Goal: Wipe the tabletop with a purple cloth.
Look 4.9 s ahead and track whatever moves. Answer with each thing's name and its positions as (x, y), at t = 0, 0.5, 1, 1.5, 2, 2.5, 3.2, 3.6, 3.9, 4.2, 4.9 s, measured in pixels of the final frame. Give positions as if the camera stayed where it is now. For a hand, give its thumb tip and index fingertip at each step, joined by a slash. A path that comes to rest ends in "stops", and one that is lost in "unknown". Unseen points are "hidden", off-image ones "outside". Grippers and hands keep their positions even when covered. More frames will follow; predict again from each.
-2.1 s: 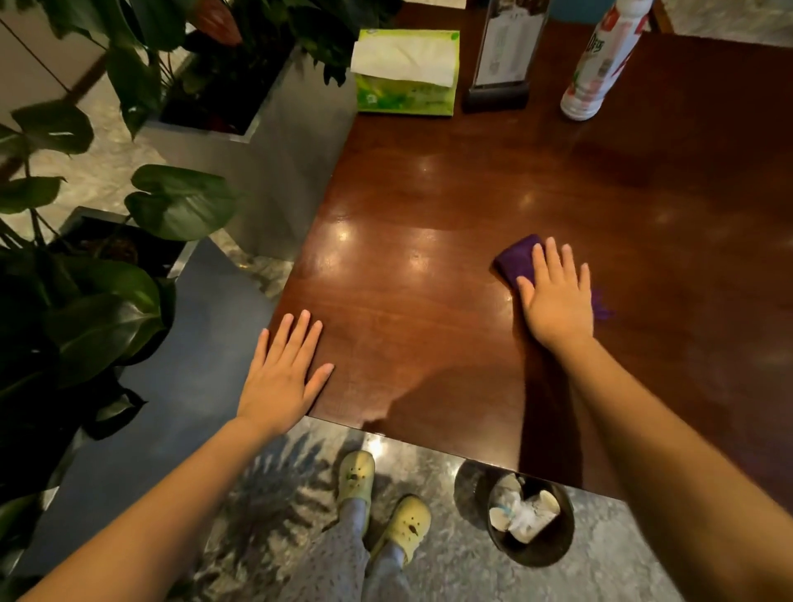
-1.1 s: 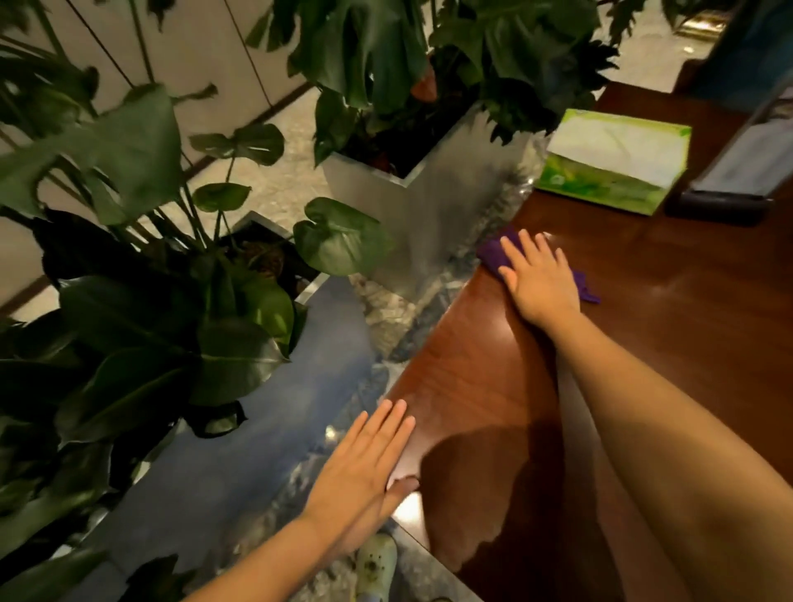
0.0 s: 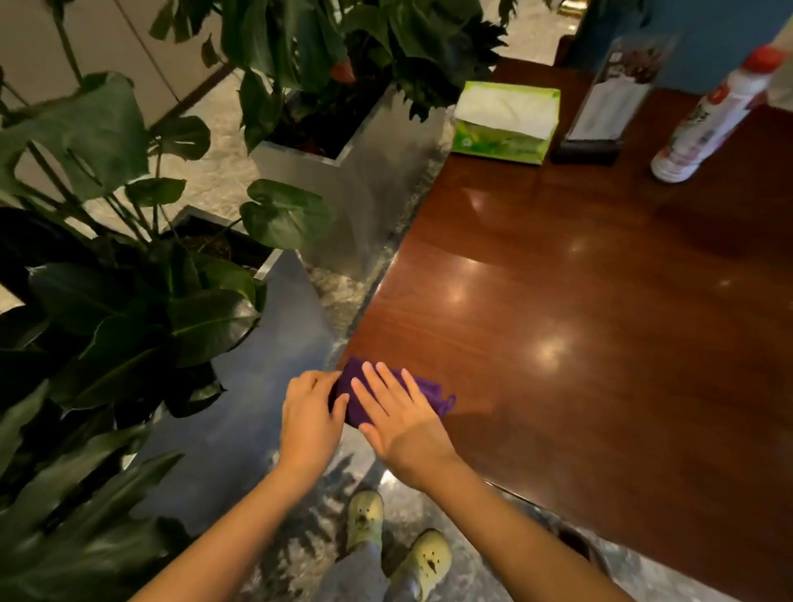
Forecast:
purple cloth: (378, 393) (535, 432) (586, 468) outside outside outside outside outside outside outside outside
left hand: (342, 391)/(339, 371) (491, 413)/(489, 388) (552, 425)/(538, 419) outside outside outside outside outside outside outside outside
right hand: (366, 426)/(367, 395) (502, 461)/(503, 419) (566, 488)/(588, 448) (774, 529)/(753, 522) outside outside outside outside outside outside outside

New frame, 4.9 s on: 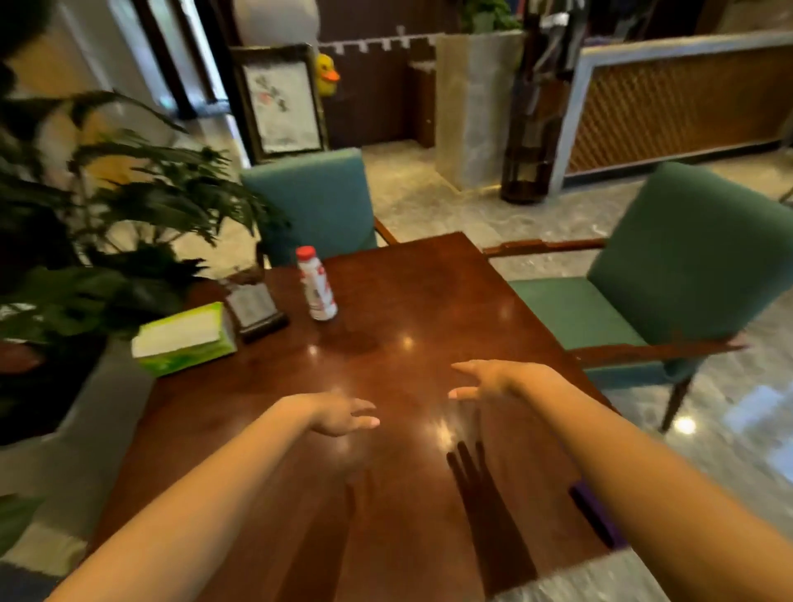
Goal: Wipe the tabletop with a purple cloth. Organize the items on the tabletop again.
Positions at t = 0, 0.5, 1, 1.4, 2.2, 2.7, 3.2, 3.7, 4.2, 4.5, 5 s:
green tissue pack: (185, 339) (185, 339) (185, 339) (185, 339) (170, 344) (168, 408) (158, 414) stops
clear menu stand with black base: (253, 304) (253, 304) (253, 304) (245, 305) (247, 310) (251, 366) (249, 375) (265, 376) stops
white bottle with red cap: (316, 284) (316, 284) (316, 284) (316, 284) (316, 284) (316, 284) (316, 284) (316, 284) (317, 283) (319, 284) (337, 332)
left hand: (379, 423)/(375, 406) (173, 368)/(176, 353) (170, 339)/(161, 309) (194, 347)/(178, 299) (181, 358)/(178, 320) (177, 425)/(179, 376) (193, 419)/(187, 367) (237, 370)/(240, 359) (237, 370)/(209, 379) (236, 373)/(209, 379) (236, 368)/(234, 378)
right hand: (447, 394)/(451, 362) (253, 341)/(277, 313) (213, 289)/(213, 265) (227, 281)/(220, 270) (227, 279)/(223, 278) (222, 329)/(221, 328) (207, 347)/(219, 337) (302, 314)/(321, 305) (294, 290)/(316, 274) (297, 289)/(317, 275) (314, 340)/(326, 311)

